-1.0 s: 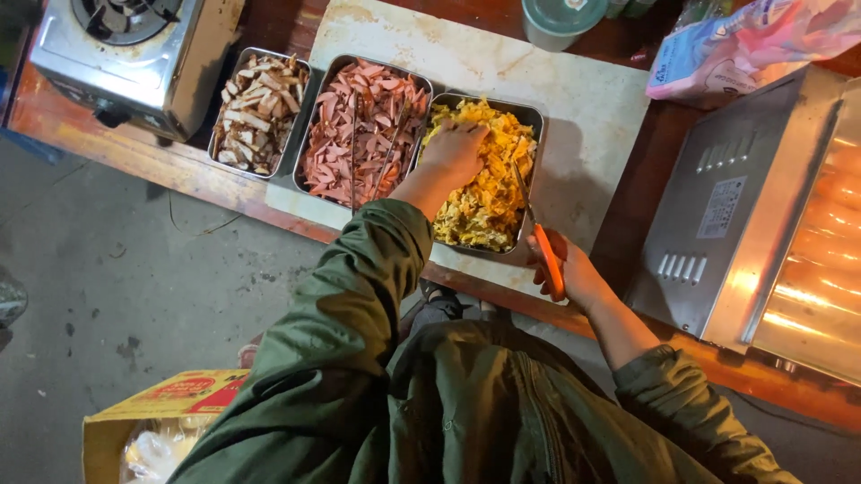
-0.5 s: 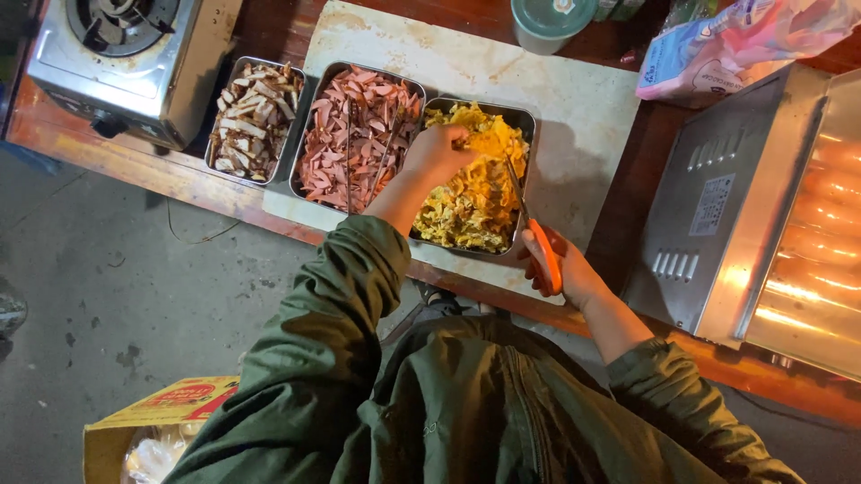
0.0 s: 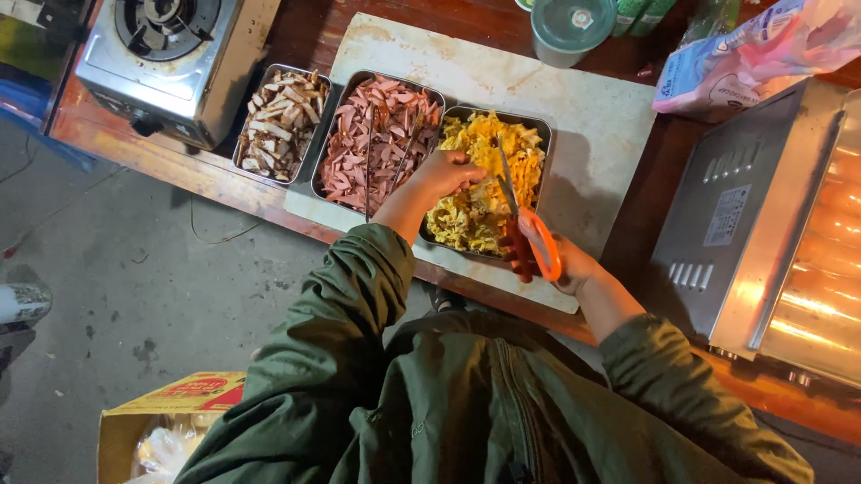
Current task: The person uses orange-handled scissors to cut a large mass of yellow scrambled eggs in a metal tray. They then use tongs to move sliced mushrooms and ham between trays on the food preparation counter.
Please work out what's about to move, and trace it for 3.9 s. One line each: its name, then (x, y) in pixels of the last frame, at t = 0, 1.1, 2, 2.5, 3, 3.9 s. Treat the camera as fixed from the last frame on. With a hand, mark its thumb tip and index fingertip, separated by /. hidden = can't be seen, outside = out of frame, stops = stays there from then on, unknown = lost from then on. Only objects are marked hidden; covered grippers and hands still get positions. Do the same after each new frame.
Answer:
orange-handled scissors: (523, 223) (529, 239) (541, 233) (537, 220) stops
metal tongs: (386, 164) (386, 164) (385, 166) (360, 170) (356, 153) (356, 153)
left hand: (475, 170)/(467, 163) (484, 172)/(470, 155) (409, 180)/(390, 142) (372, 187)/(358, 160) (479, 132)/(489, 106) (476, 161)/(478, 145)
right hand: (511, 222)/(517, 233) (527, 225)/(531, 267) (538, 224)/(529, 243) (537, 218)/(528, 222) (532, 208)/(528, 235) (536, 212)/(529, 235)

